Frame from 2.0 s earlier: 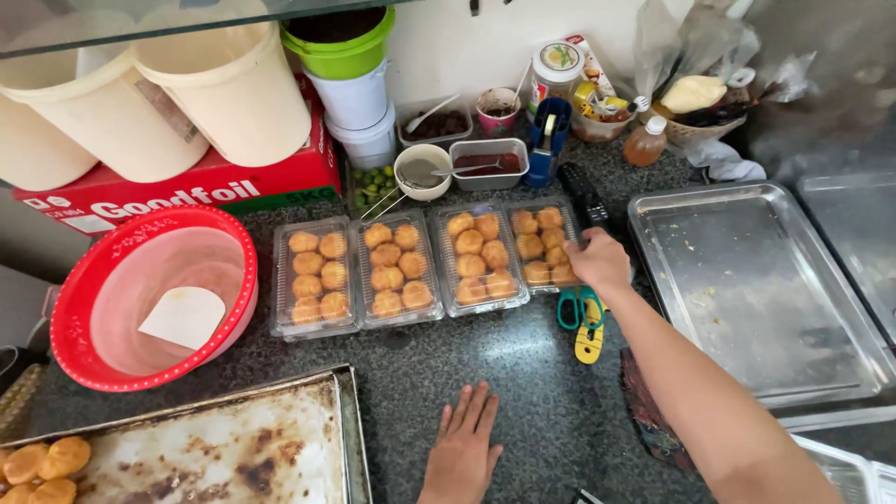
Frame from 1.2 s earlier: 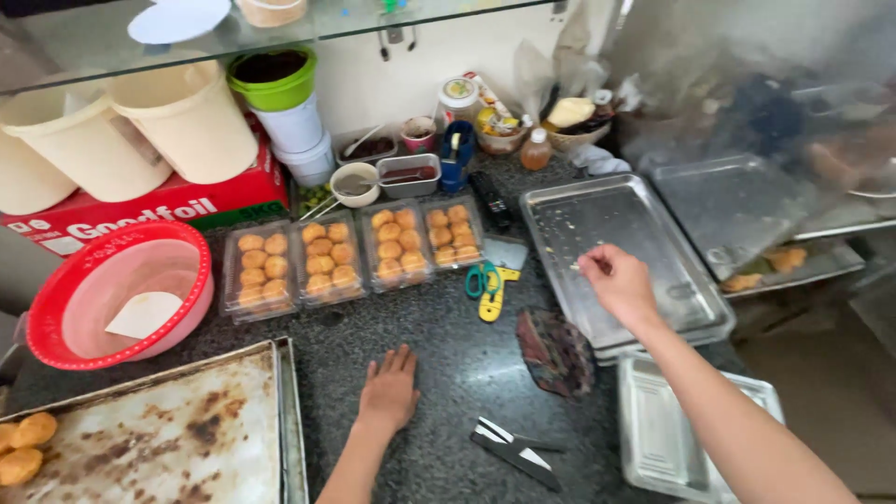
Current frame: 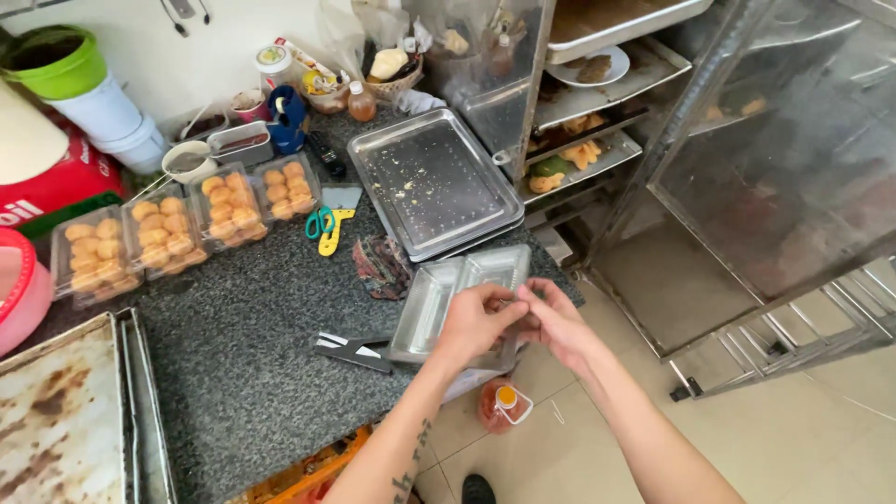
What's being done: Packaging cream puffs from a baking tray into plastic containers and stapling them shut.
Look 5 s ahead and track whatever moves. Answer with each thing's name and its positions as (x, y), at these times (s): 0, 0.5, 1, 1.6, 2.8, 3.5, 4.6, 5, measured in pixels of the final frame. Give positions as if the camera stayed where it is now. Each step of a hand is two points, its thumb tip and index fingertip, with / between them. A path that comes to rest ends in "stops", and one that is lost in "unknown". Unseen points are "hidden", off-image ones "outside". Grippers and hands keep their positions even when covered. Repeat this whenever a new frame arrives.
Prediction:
clear plastic clamshell container: (459, 305) (456, 298) (294, 304) (255, 374) (214, 387) stops
stack of clear clamshell containers: (469, 336) (486, 307) (486, 298) (494, 306) stops
golden cream puff: hidden hidden hidden outside outside outside (207, 388) (200, 388)
left hand: (522, 305)/(509, 297) (456, 280)/(463, 283) (239, 314)/(247, 315) (281, 446)/(281, 419) outside outside outside outside
right hand: (523, 288)/(521, 288) (528, 281)/(529, 279) (530, 261)/(539, 263) (381, 254)/(383, 246) outside outside (227, 371)/(239, 354) (38, 425)/(49, 405)

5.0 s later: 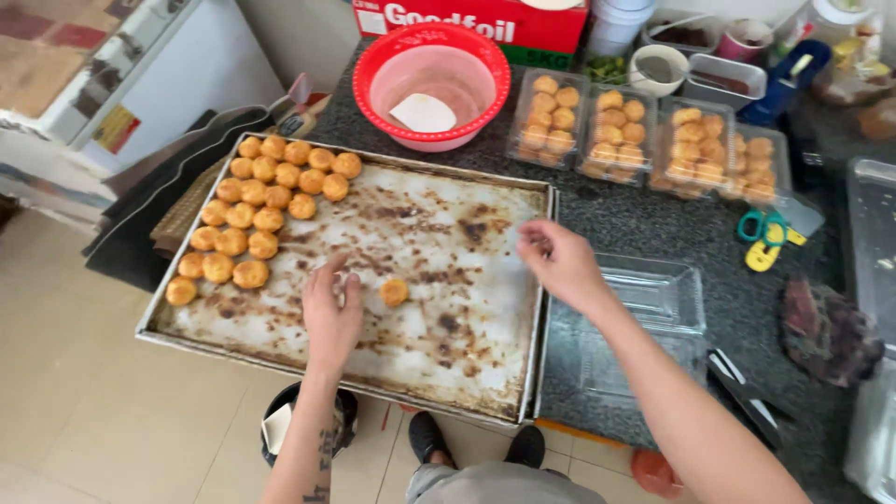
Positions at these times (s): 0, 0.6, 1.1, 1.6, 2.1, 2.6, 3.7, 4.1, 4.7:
golden cream puff: (395, 291) (403, 281) (643, 282) (626, 298) stops
golden cream puff: (251, 274) (251, 274) (251, 274) (251, 274) (251, 274) (244, 264) (665, 277) (672, 307) (656, 303)
left hand: (354, 279)/(343, 256) (346, 296)/(341, 277) (470, 281)/(466, 260) (472, 278)/(465, 257) (308, 302)/(299, 285) (219, 313)/(218, 297) (497, 276)/(499, 259) (511, 280)/(512, 263) (292, 288)/(293, 277)
right hand: (519, 246)/(521, 232) (394, 295)/(405, 273) (639, 290)/(645, 270) (626, 292)/(631, 271) (427, 232)/(425, 217) (236, 275)/(231, 254) (661, 278)/(675, 258) (662, 303)/(661, 283) (377, 217)/(377, 208)

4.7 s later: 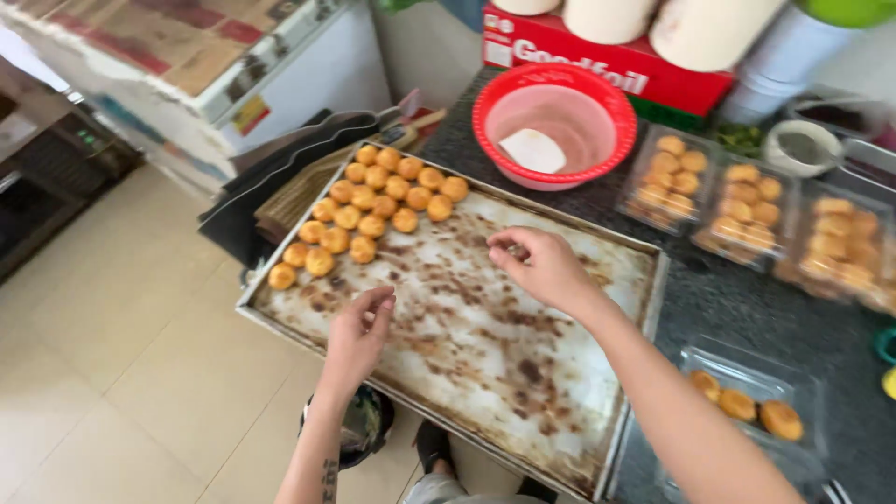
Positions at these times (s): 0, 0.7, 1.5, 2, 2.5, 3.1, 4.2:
golden cream puff: (281, 276) (285, 274) (549, 255) (737, 362) (709, 358) stops
golden cream puff: (363, 249) (363, 249) (363, 249) (363, 249) (363, 249) (360, 246) (765, 351)
left hand: (391, 303)/(391, 291) (240, 297)/(241, 286) (470, 276)/(476, 264) (580, 336)/(580, 319) (524, 316)/(524, 298) (322, 300)/(317, 276) (556, 318)/(562, 290)
right hand: (493, 255)/(493, 244) (294, 287)/(280, 264) (543, 268)/(556, 243) (722, 363)/(752, 360) (726, 319)/(734, 324) (356, 262)/(355, 228) (758, 346)/(791, 346)

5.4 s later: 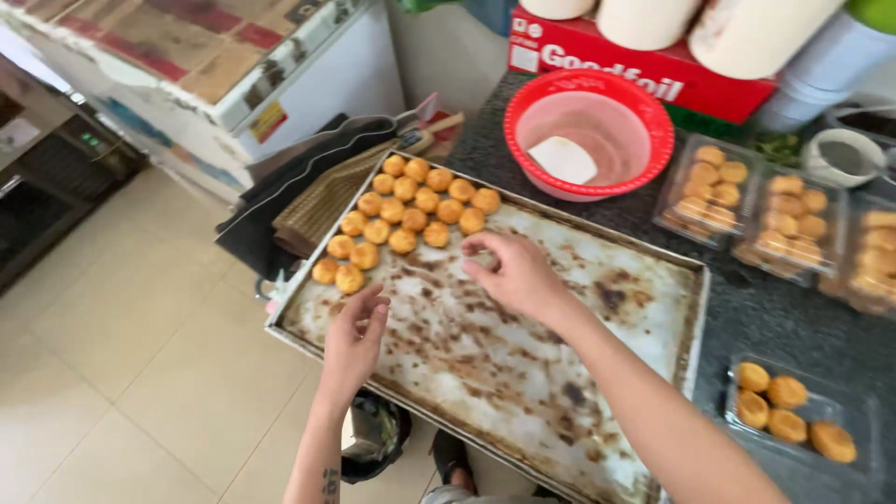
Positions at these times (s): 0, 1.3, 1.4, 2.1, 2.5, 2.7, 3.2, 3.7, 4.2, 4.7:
golden cream puff: (350, 279) (685, 309) (783, 352) (803, 396) (796, 396) stops
golden cream puff: (326, 270) (326, 270) (326, 270) (326, 270) (326, 270) (326, 270) (326, 270) (316, 261) (496, 245) (865, 373)
left hand: (383, 308)/(381, 286) (524, 315)/(527, 298) (565, 331)/(569, 313) (618, 360)/(619, 342) (579, 348)/(576, 330) (517, 332)/(513, 315) (312, 326)/(313, 312) (293, 312)/(298, 298) (417, 294)/(422, 279) (729, 387)/(727, 366)
right hand: (464, 265)/(467, 248) (686, 317)/(696, 287) (785, 357)/(800, 333) (814, 406)/(820, 377) (857, 358)/(858, 347) (771, 297)/(770, 285) (363, 272)/(356, 242) (319, 271)/(303, 243) (497, 254)/(488, 224) (861, 394)/(869, 356)

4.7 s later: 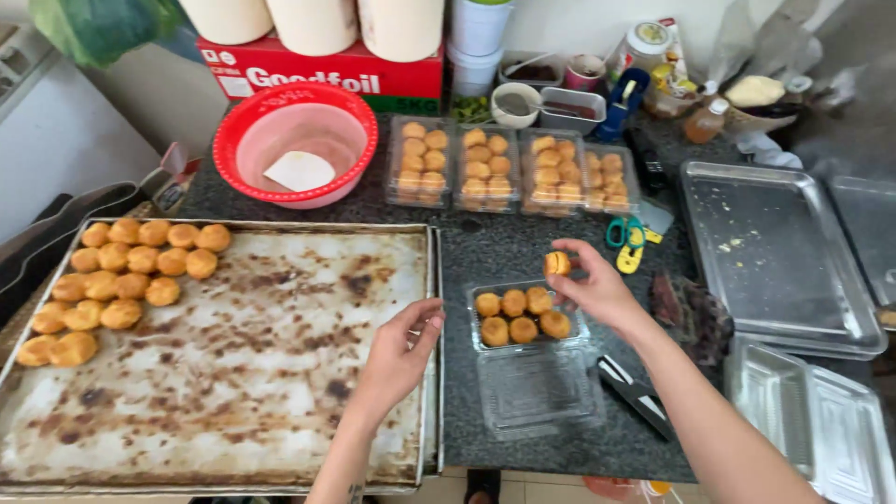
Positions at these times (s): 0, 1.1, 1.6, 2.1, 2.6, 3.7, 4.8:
clear plastic clamshell container: (532, 357) (532, 357) (532, 357) (542, 351) (540, 356) (552, 370) (608, 428)
black stapler: (634, 396) (634, 396) (641, 394) (649, 391) (674, 393) (704, 448) (638, 482)
golden cream puff: (557, 263) (565, 290) (561, 296) (571, 304) (571, 304) hidden hidden
left hand: (439, 319)/(441, 302) (557, 306)/(552, 294) (544, 306)/(543, 289) (593, 406)/(577, 390) (576, 440)/(584, 431) (585, 378)/(573, 335) (636, 448)/(648, 406)
right hand: (551, 282)/(551, 250) (569, 306)/(573, 278) (574, 309)/(575, 287) (642, 345)/(648, 339) (673, 386)/(676, 383) (737, 425)/(683, 449) (670, 473)/outside

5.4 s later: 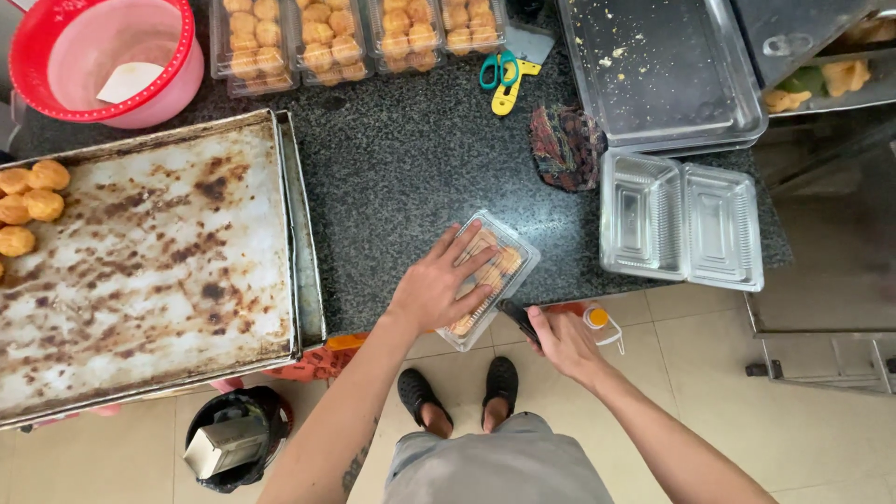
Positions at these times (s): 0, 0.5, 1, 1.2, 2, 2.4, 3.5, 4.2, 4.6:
clear plastic clamshell container: (479, 280) (462, 261) (456, 231) (456, 231) (462, 236) (462, 236) (428, 278) (430, 289) (431, 291)
black stapler: (521, 321) (528, 316) (538, 309) (537, 311) (508, 306) (504, 304) (553, 311) (516, 311) (513, 311)
left hand: (489, 289)/(495, 250) (477, 263)/(466, 225) (476, 296)/(473, 295) (498, 283)/(503, 290) (480, 294)/(485, 304) (480, 293)/(485, 306) (490, 254)/(490, 251) (495, 281)/(494, 284) (497, 282)/(497, 283)
right hand: (533, 311)/(541, 348) (542, 304)/(538, 343) (555, 292)/(545, 329) (552, 293)/(544, 331) (524, 298)/(529, 337) (521, 300)/(528, 335) (567, 298)/(565, 340) (529, 306)/(541, 339) (526, 304)/(540, 340)

